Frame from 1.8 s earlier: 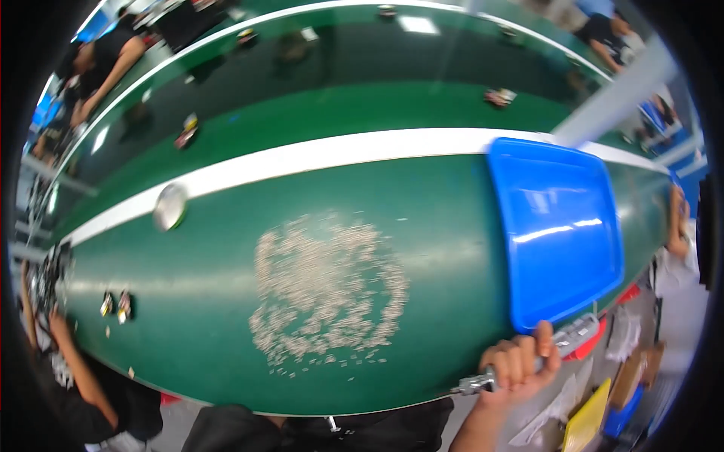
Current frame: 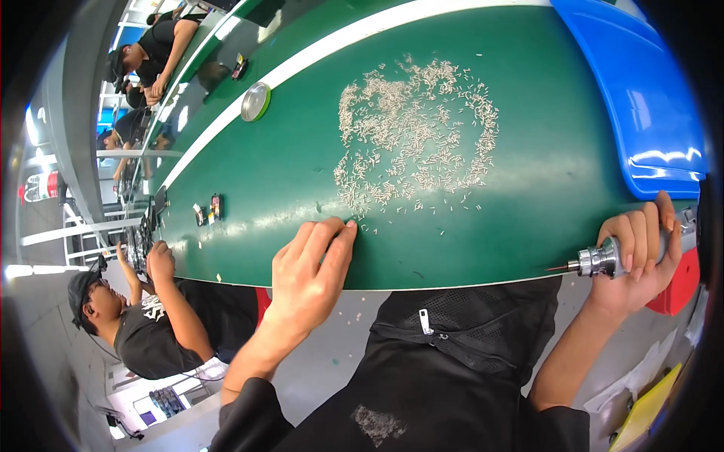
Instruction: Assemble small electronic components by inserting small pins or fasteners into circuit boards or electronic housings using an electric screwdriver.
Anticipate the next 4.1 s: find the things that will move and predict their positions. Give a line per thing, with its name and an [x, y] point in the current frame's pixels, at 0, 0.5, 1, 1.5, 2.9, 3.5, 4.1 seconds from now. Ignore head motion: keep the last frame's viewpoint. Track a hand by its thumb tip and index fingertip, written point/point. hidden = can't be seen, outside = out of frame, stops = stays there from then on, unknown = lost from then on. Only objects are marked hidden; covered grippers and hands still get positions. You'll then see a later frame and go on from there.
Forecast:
grey and silver electric screwdriver: [639, 249] [638, 257] [607, 337] [596, 339] [623, 256] [623, 246] [619, 312]
small black electronic assembly: [240, 66] [240, 66] [240, 66] [240, 66] [216, 97] [205, 62] [556, 244]
tiny silver screw: hidden hidden [477, 330] [476, 323] [512, 266] [510, 293] [504, 329]
left hand: [342, 242]/[350, 225] [377, 254]/[379, 254] [471, 317]/[477, 315] [468, 318]/[476, 320] [226, 103]/[208, 104] [219, 87]/[218, 64] [519, 250]/[561, 225]
right hand: [680, 225]/[671, 229] [676, 233]/[667, 236] [682, 331]/[670, 330] [675, 344]/[665, 331] [644, 233]/[636, 238] [643, 229]/[633, 235] [641, 297]/[630, 301]

